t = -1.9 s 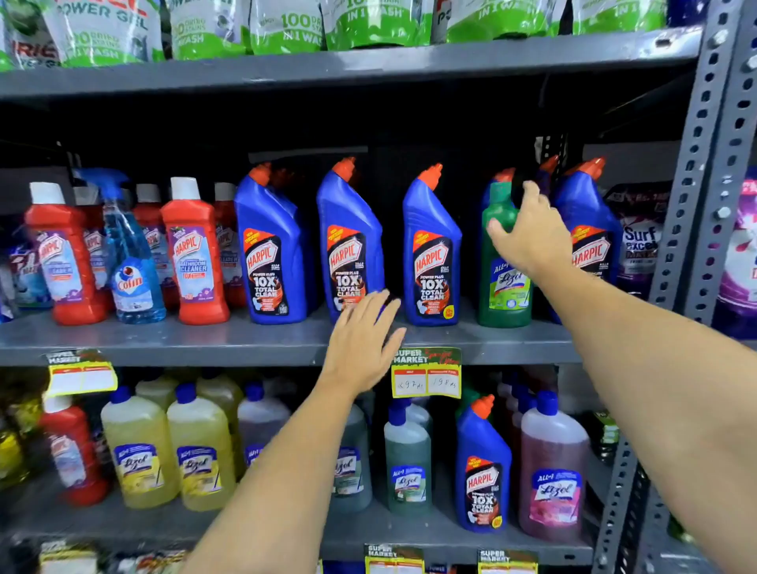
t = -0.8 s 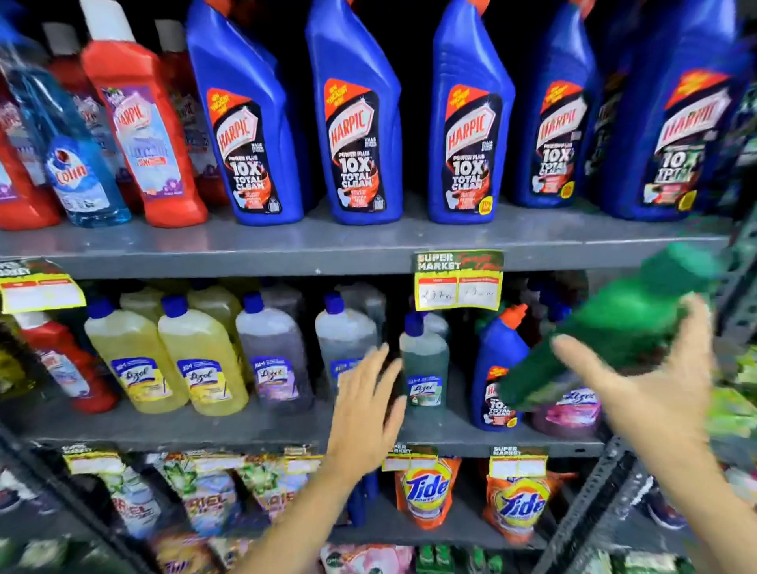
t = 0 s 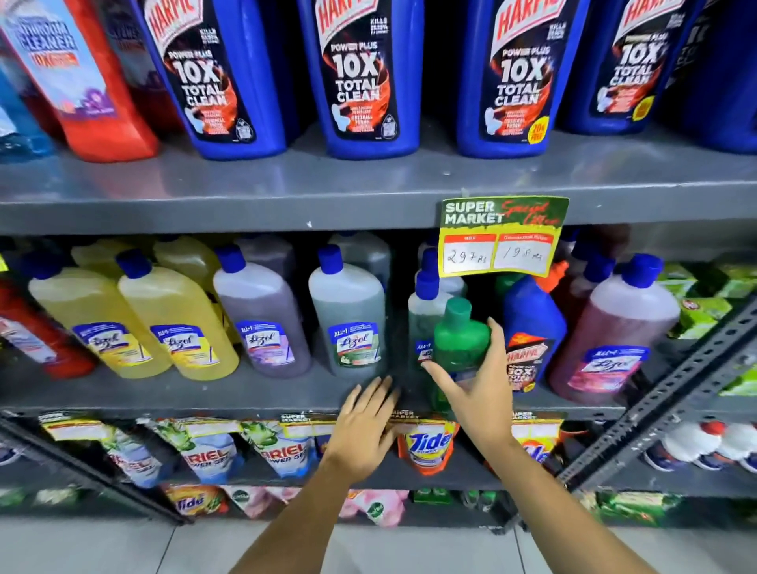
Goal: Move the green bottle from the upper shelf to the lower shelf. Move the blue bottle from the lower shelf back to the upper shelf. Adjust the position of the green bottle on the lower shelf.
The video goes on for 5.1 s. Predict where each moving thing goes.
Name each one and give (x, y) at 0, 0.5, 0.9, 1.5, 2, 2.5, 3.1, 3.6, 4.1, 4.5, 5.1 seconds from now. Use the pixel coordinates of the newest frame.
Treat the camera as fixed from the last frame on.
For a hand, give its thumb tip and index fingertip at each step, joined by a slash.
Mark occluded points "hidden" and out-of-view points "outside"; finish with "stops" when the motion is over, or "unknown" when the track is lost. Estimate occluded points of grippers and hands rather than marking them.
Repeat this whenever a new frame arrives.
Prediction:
blue Harpic toilet cleaner bottle: (531, 331) (531, 331) (525, 329) (635, 192) outside outside outside outside outside (644, 70) (644, 70)
left hand: (393, 430)/(395, 393) (397, 423)/(395, 394) (398, 420)/(395, 388) (455, 353)/(464, 311) (470, 164)/(455, 176) (469, 159)/(450, 178) (469, 158)/(452, 176) (468, 158)/(454, 175) (470, 154)/(445, 178) (382, 226)/(396, 188) (404, 423)/(395, 400)
right hand: (427, 361)/(486, 317) (530, 340)/(574, 314) (499, 345)/(553, 307) unknown

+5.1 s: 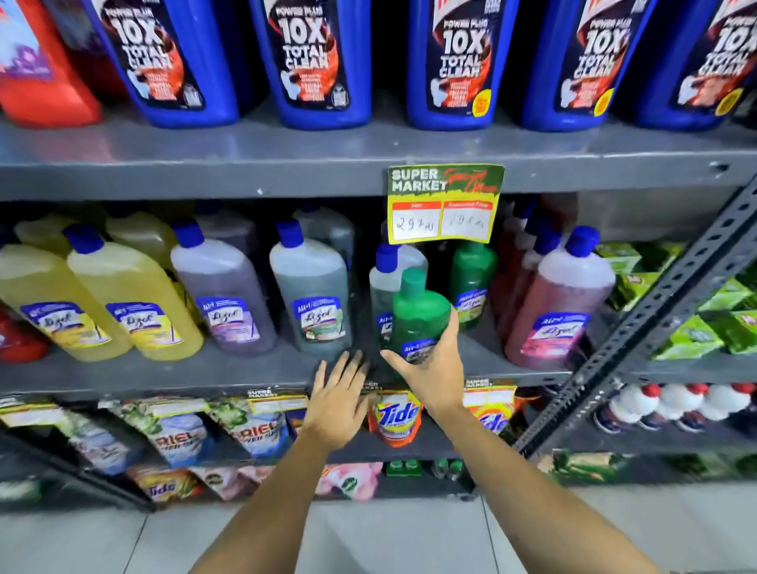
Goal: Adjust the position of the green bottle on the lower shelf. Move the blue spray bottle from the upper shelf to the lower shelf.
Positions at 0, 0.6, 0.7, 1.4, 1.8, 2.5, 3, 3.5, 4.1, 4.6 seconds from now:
green Lizol bottle: (419, 322) (477, 309) (482, 309) (479, 304) (488, 314) hidden hidden hidden hidden hidden
left hand: (368, 394)/(361, 374) (372, 388)/(367, 363) (373, 389)/(367, 361) (373, 390)/(367, 361) (359, 377)/(357, 351) outside outside outside outside outside
right hand: (381, 351)/(442, 307) (440, 339)/(486, 321) (444, 338)/(490, 320) (444, 334)/(491, 318) (466, 357)/(513, 327) (30, 170)/(59, 173) outside outside outside outside

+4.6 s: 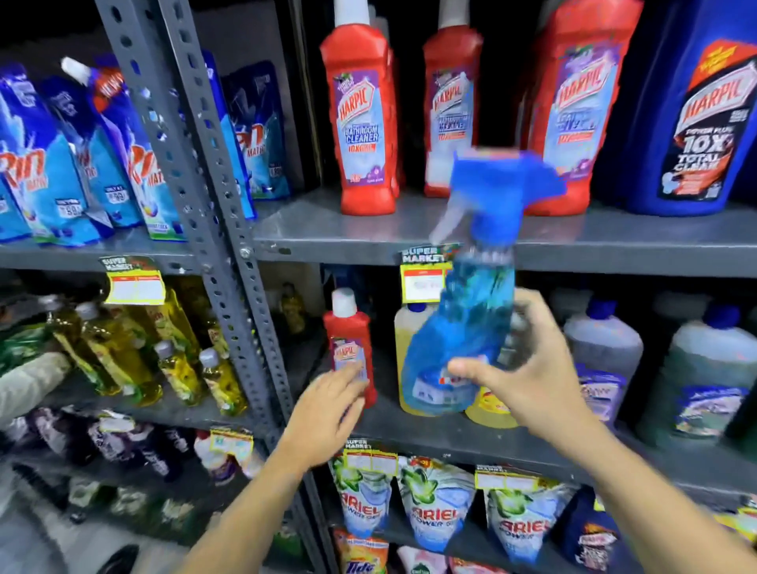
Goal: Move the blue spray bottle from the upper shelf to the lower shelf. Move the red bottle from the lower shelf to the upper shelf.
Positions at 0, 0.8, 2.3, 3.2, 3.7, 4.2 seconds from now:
blue Colin spray bottle: (467, 302) (443, 372) (425, 371) stops
red Harpic bathroom cleaner bottle: (350, 349) (350, 349) (349, 356) (432, 79) (430, 110) (436, 108)
left hand: (363, 398)/(367, 383) (376, 455)/(361, 421) (358, 459)/(354, 420) (373, 251)/(367, 221) stops
right hand: (445, 374)/(481, 308) (435, 404)/(455, 370) (348, 374)/(365, 357) (419, 108)/(436, 87) (422, 128)/(443, 112) (423, 190)/(441, 159)

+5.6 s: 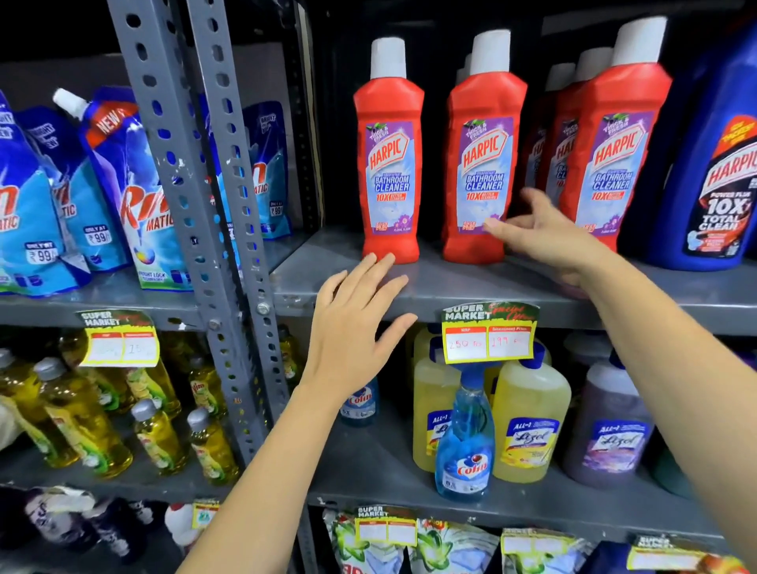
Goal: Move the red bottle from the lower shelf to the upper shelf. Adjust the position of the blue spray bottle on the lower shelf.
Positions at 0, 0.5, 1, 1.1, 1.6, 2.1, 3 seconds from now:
blue Colin spray bottle: (466, 438) (466, 438) (462, 433) (453, 433) (376, 413) (358, 403) (350, 402)
red Harpic bathroom cleaner bottle: (483, 156) (479, 198) stops
left hand: (409, 310)/(399, 275) (367, 476)/(364, 449) (365, 497)/(354, 477) (365, 496)/(355, 473) (359, 512)/(352, 475) (360, 523)/(346, 486) (363, 526)/(346, 487)
right hand: (485, 224)/(512, 194) (500, 407)/(503, 388) (454, 469)/(474, 431) (444, 470)/(465, 429) (370, 449)/(396, 425) (356, 437)/(376, 408) (349, 437)/(369, 406)

